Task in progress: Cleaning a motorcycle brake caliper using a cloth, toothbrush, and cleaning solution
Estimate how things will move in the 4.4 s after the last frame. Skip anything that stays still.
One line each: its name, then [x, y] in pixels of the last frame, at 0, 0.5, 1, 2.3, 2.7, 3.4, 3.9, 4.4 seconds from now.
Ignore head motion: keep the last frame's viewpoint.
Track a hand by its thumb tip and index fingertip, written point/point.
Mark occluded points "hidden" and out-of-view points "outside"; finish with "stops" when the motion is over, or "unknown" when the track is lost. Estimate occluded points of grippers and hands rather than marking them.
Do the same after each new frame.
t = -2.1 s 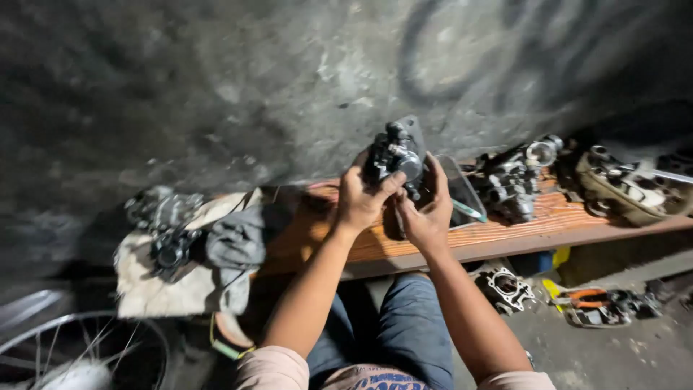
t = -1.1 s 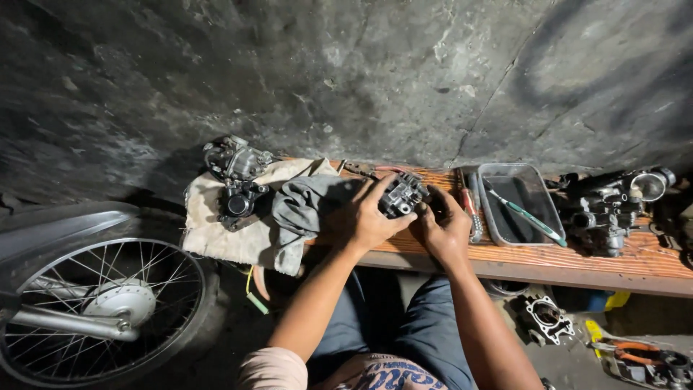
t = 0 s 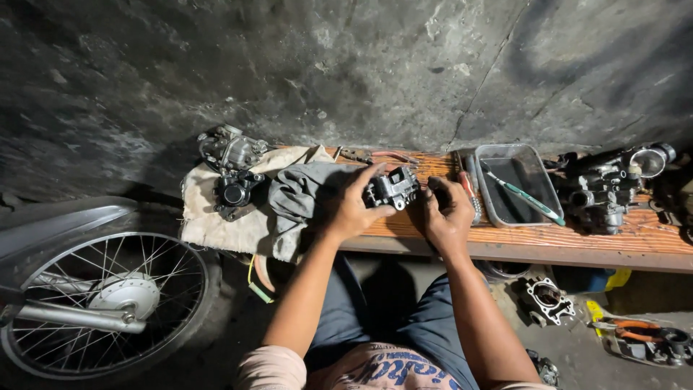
left hand: [399, 211]/[385, 165] [377, 197]/[366, 165] [380, 196]/[366, 166] [369, 175]/[361, 169] [370, 176]/[363, 167] [374, 181]/[366, 166] stops
right hand: [431, 190]/[431, 179] [422, 191]/[420, 183] [416, 192]/[416, 186] [417, 192]/[417, 187] [421, 190]/[418, 188] [410, 189]/[416, 191] [419, 185]/[417, 195] [410, 190]/[415, 193]

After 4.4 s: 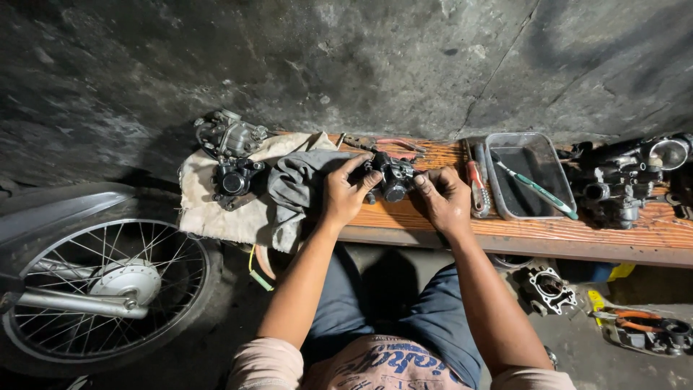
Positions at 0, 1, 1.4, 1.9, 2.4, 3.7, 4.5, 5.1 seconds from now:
left hand: [380, 171]/[371, 155] [381, 171]/[373, 155] [376, 171]/[369, 158] [379, 172]/[370, 157] [382, 178]/[368, 158] [386, 192]/[368, 161] [373, 191]/[361, 161] [399, 196]/[382, 165]
right hand: [417, 180]/[422, 183] [415, 184]/[420, 184] [434, 174]/[430, 186] [432, 177]/[423, 184] [421, 181]/[418, 183] [418, 188]/[421, 188] [418, 185]/[421, 182] [419, 182]/[424, 176]

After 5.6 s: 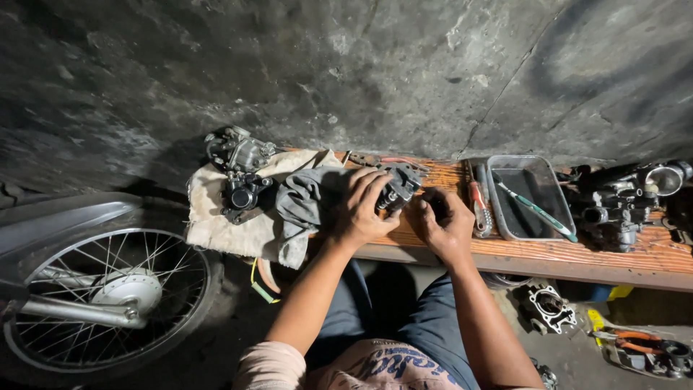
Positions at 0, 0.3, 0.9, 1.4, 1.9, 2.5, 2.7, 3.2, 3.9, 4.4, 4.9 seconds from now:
black and grey brake caliper: [398, 187] [401, 188] [406, 193] [402, 193] [403, 196] [404, 195] [404, 194] [403, 196] [407, 199] stops
left hand: [398, 206]/[391, 177] [400, 208]/[400, 183] [397, 209]/[406, 193] [393, 207]/[404, 199] [399, 211]/[404, 199] [406, 212]/[404, 202] [406, 212]/[405, 204] [409, 214]/[402, 208] [403, 220]/[395, 214] [403, 224]/[391, 218] [400, 227]/[391, 221]
right hand: [423, 201]/[425, 194] [421, 203]/[425, 194] [425, 205]/[427, 195] [415, 213]/[418, 192] [419, 207]/[426, 195] [418, 204]/[423, 203] [418, 203]/[422, 204] [420, 204]/[425, 202] [419, 207]/[427, 204] [422, 210]/[429, 207] [432, 209]/[432, 204]

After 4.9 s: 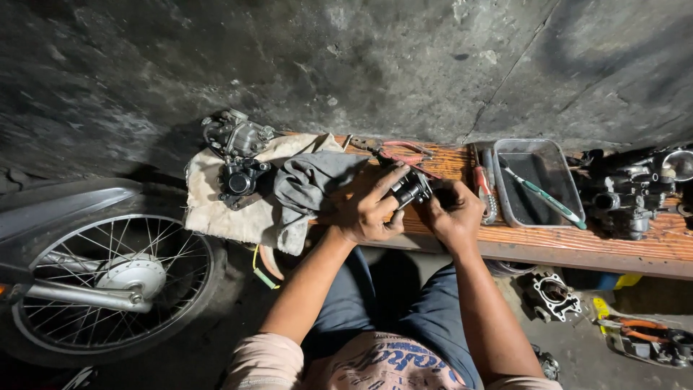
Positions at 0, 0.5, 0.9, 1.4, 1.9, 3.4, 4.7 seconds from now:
left hand: [402, 212]/[392, 206] [406, 207]/[400, 202] [408, 207]/[400, 202] [406, 202]/[397, 201] [403, 198]/[399, 196] [373, 185]/[395, 172] [376, 186]/[393, 183]
right hand: [435, 194]/[436, 189] [436, 202]/[434, 183] [425, 203]/[429, 194] [415, 205]/[420, 197] [466, 187]/[466, 180] [395, 220]/[421, 165] [406, 187]/[423, 151]

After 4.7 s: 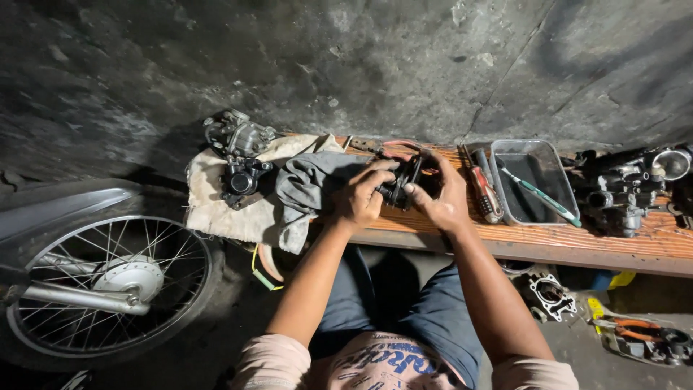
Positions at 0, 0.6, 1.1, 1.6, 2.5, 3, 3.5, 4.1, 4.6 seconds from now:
black and grey brake caliper: [401, 181] [396, 184] [403, 184] [388, 176] [386, 169] [387, 167] [387, 168] [387, 171] [387, 179]
grey brake pad: [417, 173] [441, 152] [441, 150] [441, 152] [434, 156] [452, 154] hidden hidden hidden
left hand: [378, 184]/[395, 182] [380, 184]/[391, 180] [418, 214]/[399, 167] [390, 191]/[379, 159] [383, 180]/[367, 154] [381, 179]/[363, 153] [383, 179]/[367, 156] [382, 183]/[367, 158] [390, 193]/[380, 162]
right hand: [407, 186]/[423, 150] [431, 143]/[434, 150] [433, 145]/[439, 152] [431, 151]/[443, 153] [443, 151]/[444, 149] [456, 144]/[460, 133] [453, 175]/[456, 167] [430, 174]/[432, 165] [422, 178]/[425, 171]

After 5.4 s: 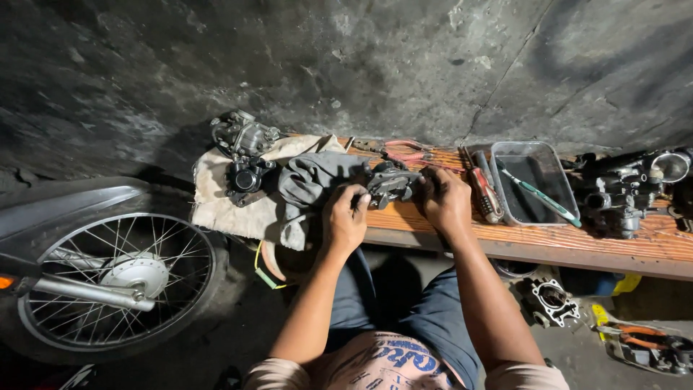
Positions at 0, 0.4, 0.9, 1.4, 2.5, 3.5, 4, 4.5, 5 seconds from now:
left hand: [367, 196]/[365, 192] [364, 195]/[366, 192] [365, 195]/[365, 194] [370, 191]/[370, 192] [377, 189]/[376, 188] [380, 196]/[378, 196] [387, 208]/[375, 198] [387, 206]/[380, 192] [385, 208]/[381, 191]
right hand: [423, 178]/[423, 174] [423, 178]/[423, 175] [421, 179]/[423, 180] [423, 178]/[424, 177] [426, 188]/[427, 180] [440, 203]/[449, 194] [407, 210]/[415, 186] [399, 212]/[411, 191] [404, 206]/[413, 195]

